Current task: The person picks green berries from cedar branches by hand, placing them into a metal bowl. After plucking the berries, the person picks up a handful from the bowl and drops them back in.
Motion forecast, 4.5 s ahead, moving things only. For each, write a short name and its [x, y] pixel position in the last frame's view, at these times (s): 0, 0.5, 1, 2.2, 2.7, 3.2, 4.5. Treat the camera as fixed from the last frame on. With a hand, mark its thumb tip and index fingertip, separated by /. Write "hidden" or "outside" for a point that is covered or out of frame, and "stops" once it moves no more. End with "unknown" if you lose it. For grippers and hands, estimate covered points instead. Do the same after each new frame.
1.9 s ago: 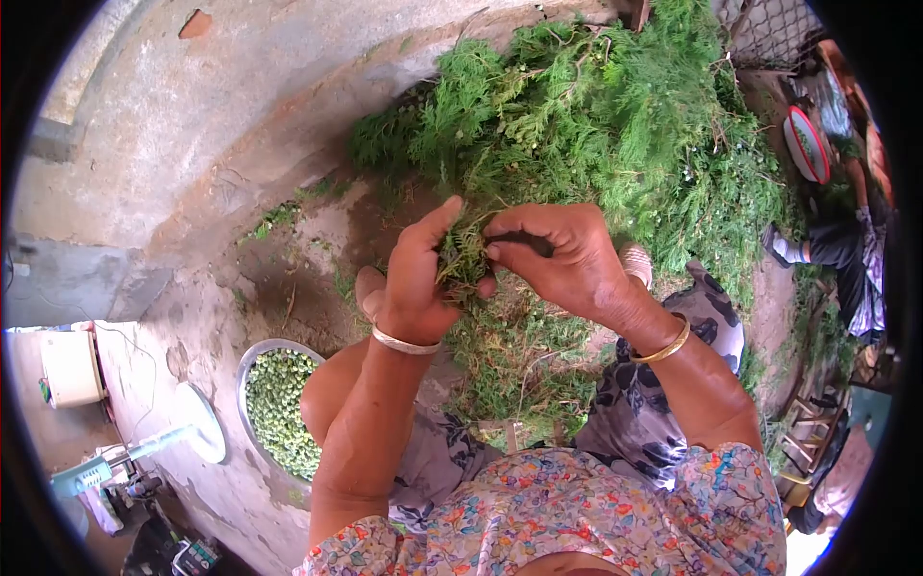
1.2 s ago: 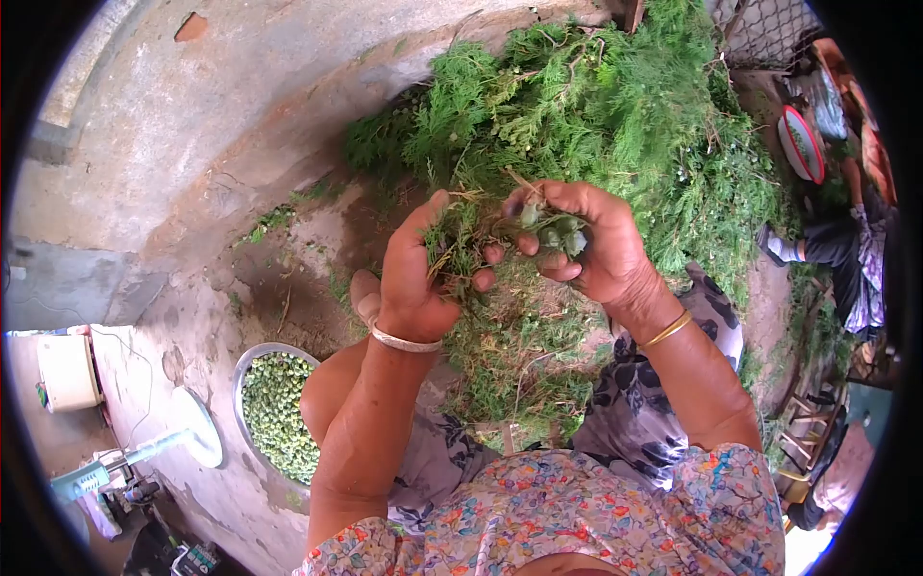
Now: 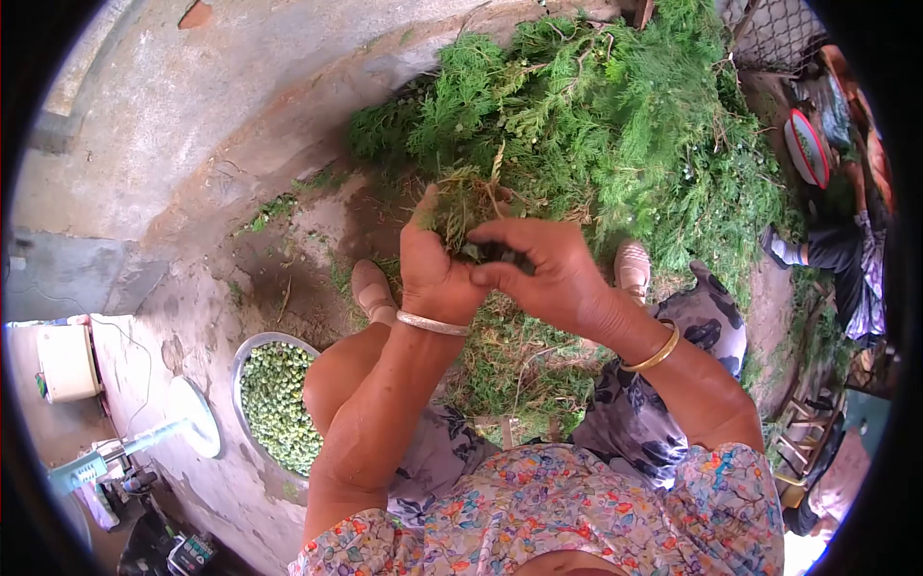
bunch of cedar sprigs: [461, 210] [460, 209] [466, 209] [474, 225] [467, 206] [477, 214] [479, 225]
handful of green cedar berries with stems: [508, 256] [544, 227] [532, 240] [529, 237] [579, 214] [558, 224] [566, 208]
left hand: [433, 186]/[472, 177] [422, 179]/[467, 171] [437, 179]/[481, 169] [447, 183]/[479, 176] [425, 175]/[481, 159] [427, 184]/[483, 166] [457, 190]/[497, 181]
right hand: [487, 260]/[487, 236] [556, 176]/[518, 182] [518, 241]/[511, 223] [507, 234]/[509, 219] [583, 176]/[568, 175] [515, 226]/[517, 219] [530, 204]/[528, 191]

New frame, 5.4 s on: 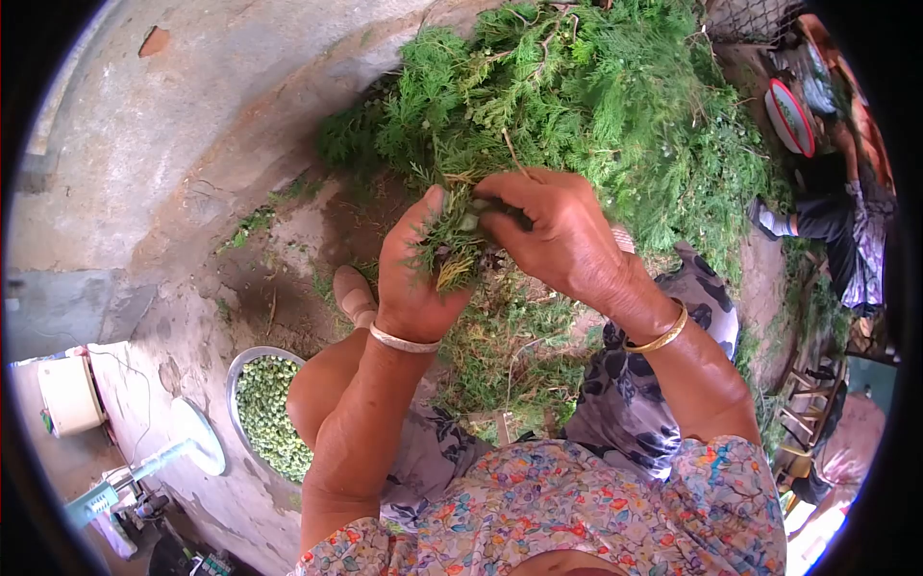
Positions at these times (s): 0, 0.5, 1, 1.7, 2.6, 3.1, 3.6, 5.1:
bunch of cedar sprigs: [450, 238] [424, 229] [443, 234] [437, 229] [446, 235] [441, 232] [451, 240] [463, 277]
handful of green cedar berries with stems: [511, 216] [559, 198] [511, 223] [530, 190] [511, 219] [544, 216] [538, 191] [487, 231]
left hand: [428, 190]/[468, 185] [392, 183]/[448, 164] [411, 188]/[450, 179] [414, 186]/[453, 175] [416, 186]/[455, 178] [420, 187]/[463, 174] [448, 197]/[469, 175] [410, 177]/[486, 187]
right hand: [501, 209]/[496, 197] [552, 157]/[520, 152] [497, 217]/[490, 202] [516, 207]/[507, 186] [480, 228]/[486, 204] [511, 191]/[515, 171] [496, 202]/[501, 194] [471, 244]/[473, 223]

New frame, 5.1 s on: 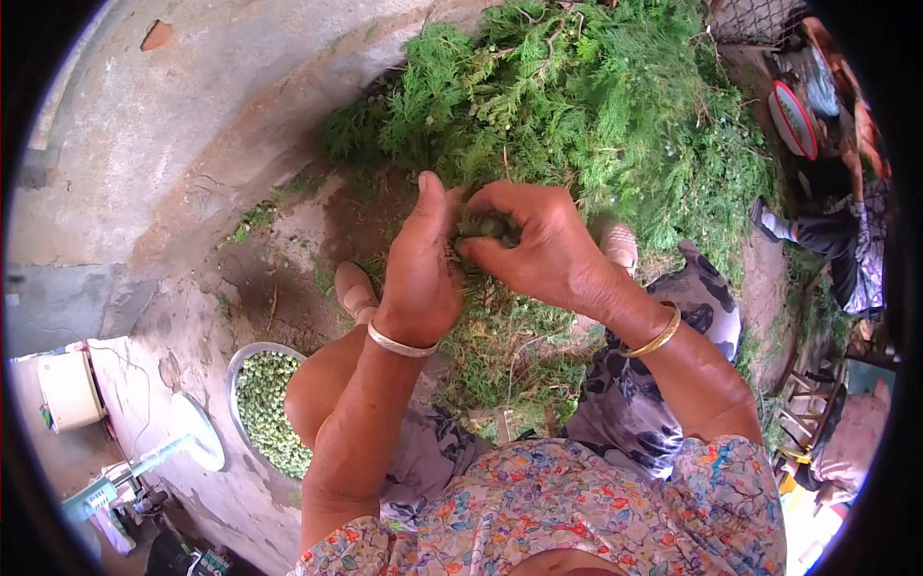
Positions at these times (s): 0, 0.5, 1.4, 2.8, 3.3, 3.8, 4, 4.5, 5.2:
handful of green cedar berries with stems: [493, 228] [482, 236] [527, 213] [529, 231] [527, 225] [551, 239] [538, 244] [524, 243] [534, 239]
left hand: [416, 172]/[492, 183] [426, 185]/[479, 190] [461, 223]/[461, 199] [440, 231]/[451, 219] [499, 237]/[488, 211] [465, 234]/[470, 222] [533, 251]/[519, 228] [511, 245]/[492, 232] [492, 230]/[483, 224]
right hand: [477, 240]/[479, 220] [459, 257]/[456, 225] [505, 197]/[502, 185] [499, 234]/[495, 223] [512, 245]/[512, 241] [520, 196]/[520, 212] [505, 199]/[510, 217] [502, 209]/[506, 213] [504, 199]/[506, 210]

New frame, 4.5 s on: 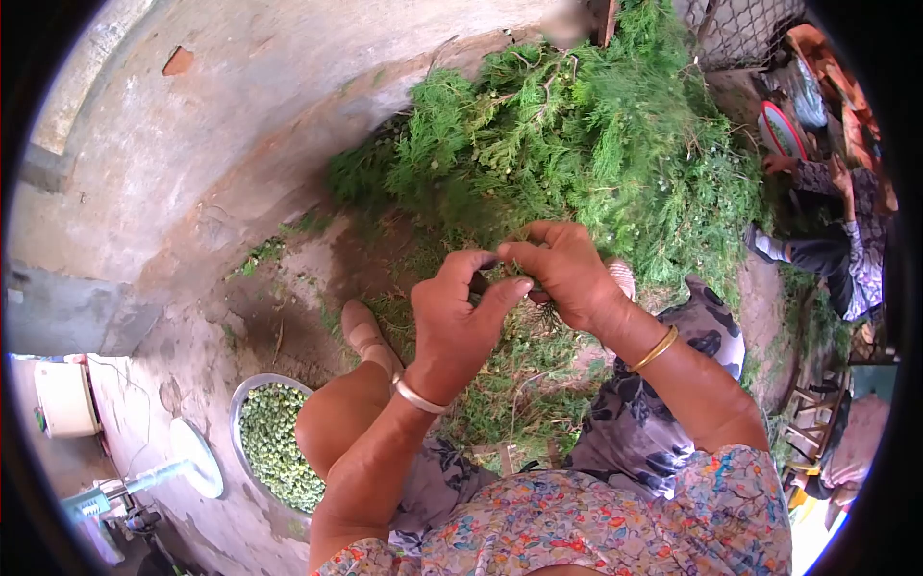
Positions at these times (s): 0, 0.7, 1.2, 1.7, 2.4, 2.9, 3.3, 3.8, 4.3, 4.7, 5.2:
handful of green cedar berries with stems: [525, 279] [534, 275] [548, 270] [531, 262] [540, 256] [563, 258] [537, 268] [531, 290] [534, 290] [543, 272] [542, 287]
handful of green cedar berries: hidden [467, 269] [478, 275] [474, 292] [474, 298] [449, 262] [466, 271] [484, 282] [480, 279] [483, 299] [498, 281]
left hand: [514, 280]/[496, 269] [496, 267]/[488, 262] [474, 261]/[486, 250] [489, 259]/[495, 259] [489, 260]/[487, 252] [437, 246]/[458, 238] [498, 261]/[500, 261] [510, 283]/[505, 275] [504, 280]/[500, 256] [483, 276]/[495, 262] [525, 282]/[521, 277]
right hand: [505, 249]/[508, 252] [507, 239]/[509, 249] [520, 245]/[512, 242] [502, 294]/[493, 254] [511, 269]/[515, 272] [546, 203]/[543, 226] [521, 213]/[511, 246] [507, 232]/[501, 267] [507, 248]/[504, 268] [523, 225]/[523, 251] [517, 233]/[511, 258]

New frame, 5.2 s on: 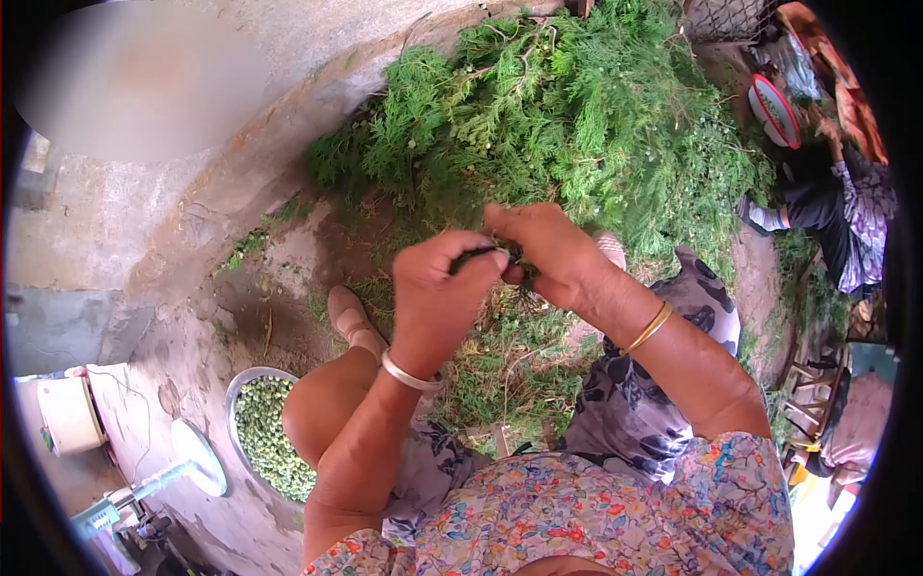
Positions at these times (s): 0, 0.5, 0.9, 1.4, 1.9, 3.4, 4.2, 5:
handful of green cedar berries with stems: [519, 264] [509, 233] [503, 244] [510, 234] [504, 255] [497, 257] [508, 258] [513, 287]
handful of green cedar berries: [469, 259] [440, 253] [423, 254] [400, 256] hidden [412, 301] [417, 291] [453, 275]
left hand: [498, 259]/[493, 254] [427, 229]/[432, 227] [472, 248]/[469, 241] [374, 210]/[399, 217] [467, 256]/[475, 240] [430, 262]/[435, 258] [440, 248]/[439, 239] [490, 276]/[493, 264]
right hand: [489, 208]/[484, 234] [467, 238]/[469, 240] [476, 268]/[479, 267] [508, 186]/[471, 210] [490, 240]/[466, 234] [477, 262]/[468, 247] [475, 218]/[463, 244] [469, 247]/[461, 264]

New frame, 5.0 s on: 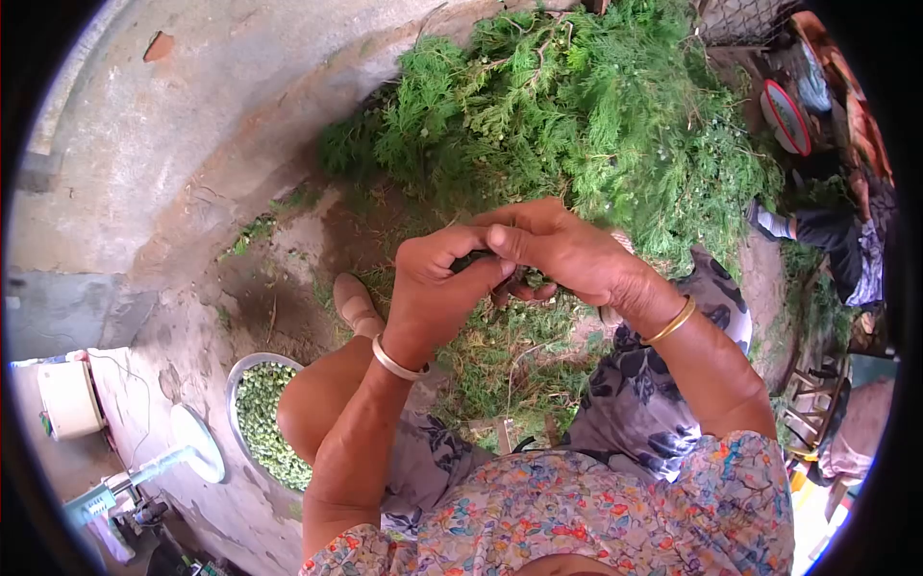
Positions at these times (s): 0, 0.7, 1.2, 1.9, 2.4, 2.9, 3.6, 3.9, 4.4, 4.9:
handful of green cedar berries with stems: [529, 275] [524, 261] [553, 232] [534, 249] [527, 248] [517, 227] [515, 229] [529, 220] [513, 231] [508, 253]
handful of green cedar berries: [469, 261] [455, 258] [446, 273] [501, 262] [496, 264] [478, 281] [459, 279] [414, 249] [419, 253] [462, 254]
left hand: [507, 263]/[509, 252] [498, 258]/[498, 235] [446, 239]/[467, 239] [512, 260]/[510, 238] [513, 257]/[505, 240] [499, 244]/[502, 230] [477, 237]/[471, 217] [416, 211]/[418, 207] [416, 219]/[425, 209] [491, 257]/[489, 243]
right hand: [487, 232]/[476, 251] [497, 185]/[492, 258] [513, 185]/[518, 210] [513, 182]/[495, 210] [517, 181]/[497, 211] [529, 172]/[502, 201] [502, 243]/[504, 241] [505, 240]/[504, 235] [511, 231]/[485, 207] [504, 266]/[471, 231]

